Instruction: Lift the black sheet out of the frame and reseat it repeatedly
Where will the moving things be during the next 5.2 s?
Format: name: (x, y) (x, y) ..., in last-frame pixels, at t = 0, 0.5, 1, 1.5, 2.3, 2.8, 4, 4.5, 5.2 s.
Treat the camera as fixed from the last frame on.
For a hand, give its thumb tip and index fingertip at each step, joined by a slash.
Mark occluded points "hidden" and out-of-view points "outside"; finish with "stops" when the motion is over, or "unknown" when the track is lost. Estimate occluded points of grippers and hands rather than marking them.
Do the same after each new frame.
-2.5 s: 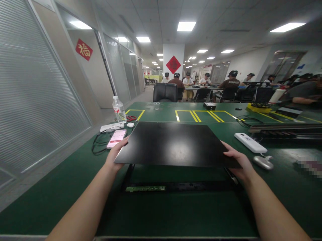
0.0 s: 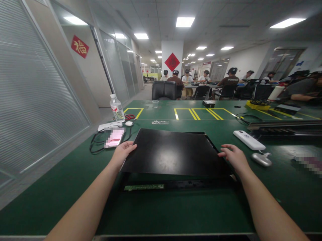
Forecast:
left hand: (140, 146)/(135, 144) (142, 148)/(137, 146) (141, 149)/(137, 147) (141, 149)/(137, 147) (141, 149)/(139, 144) (141, 149)/(139, 144) (140, 148)/(138, 143) (140, 151)/(137, 146) (140, 154)/(140, 151)
right hand: (221, 149)/(221, 147) (221, 151)/(219, 149) (220, 151)/(217, 150) stops

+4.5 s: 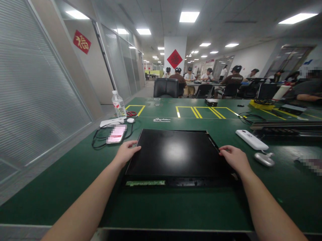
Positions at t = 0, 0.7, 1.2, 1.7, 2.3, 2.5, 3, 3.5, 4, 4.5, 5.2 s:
left hand: (141, 148)/(139, 143) (141, 150)/(141, 148) (141, 150)/(140, 148) (142, 151)/(140, 148) (142, 151)/(141, 146) (140, 150)/(138, 145) (136, 150)/(133, 155) (135, 150)/(133, 155) (136, 146)/(131, 149) (136, 144)/(136, 145) (141, 146)/(134, 143)

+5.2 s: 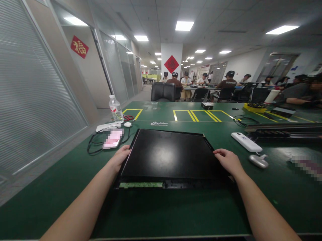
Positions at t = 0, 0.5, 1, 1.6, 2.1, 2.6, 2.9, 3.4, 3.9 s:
glossy black sheet: (172, 153) (173, 152) (173, 152) (171, 150) (171, 148) (175, 145) (181, 146) (219, 135) hidden
left hand: (138, 150)/(131, 148) (139, 147)/(135, 144) (139, 147)/(137, 143) (135, 144)/(136, 138) (134, 145)/(135, 135) (130, 143)/(135, 134) (132, 144)/(134, 139) (133, 145)/(132, 144) (133, 151)/(132, 147)
right hand: (217, 155)/(213, 154) (217, 155)/(213, 154) (217, 155)/(213, 154) (215, 155)/(212, 153) (215, 151)/(213, 150) (222, 146)/(215, 142) (229, 145)/(218, 147) (241, 147)/(239, 140) unknown

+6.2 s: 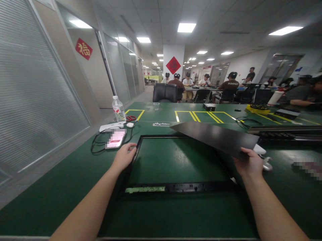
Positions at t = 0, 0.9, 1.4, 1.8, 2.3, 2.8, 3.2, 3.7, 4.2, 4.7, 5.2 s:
glossy black sheet: (219, 137) (186, 146) (172, 149) (168, 148) (170, 148) (171, 150) (172, 150) (174, 152) stops
left hand: (135, 148)/(137, 146) (135, 143)/(142, 141) (131, 143)/(134, 136) (129, 142)/(133, 132) (133, 144)/(135, 136) (134, 147)/(134, 140) (136, 147)/(136, 140) (139, 149)/(138, 142) (140, 149)/(139, 143) stops
right hand: (241, 149)/(244, 144) (233, 151)/(226, 141) (218, 157)/(209, 147) (218, 155)/(214, 149) (221, 153)/(218, 147) (221, 153)/(219, 149) (222, 152)/(221, 149) (223, 152)/(222, 150) (222, 153)/(221, 151) (222, 154)/(220, 152) (221, 154)/(219, 153)

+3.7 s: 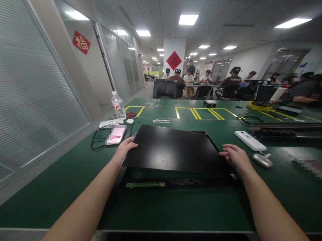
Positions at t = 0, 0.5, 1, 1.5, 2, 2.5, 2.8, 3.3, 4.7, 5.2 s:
left hand: (139, 145)/(138, 139) (140, 146)/(140, 139) (140, 147)/(139, 141) (140, 147)/(140, 141) (139, 147)/(140, 141) (139, 147)/(140, 141) (140, 145)/(139, 139) (141, 145)/(139, 138) (141, 145)/(139, 139) (142, 150)/(139, 146)

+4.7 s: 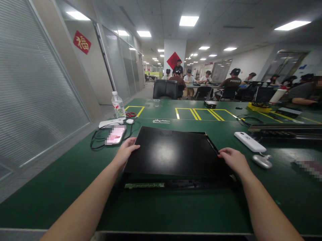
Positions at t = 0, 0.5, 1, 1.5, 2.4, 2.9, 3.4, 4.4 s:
left hand: (141, 146)/(139, 140) (141, 151)/(139, 147) (140, 152)/(138, 150) (141, 152)/(139, 150) (141, 153)/(139, 149) (137, 151)/(135, 146) (134, 153)/(133, 156) (134, 148)/(131, 150)

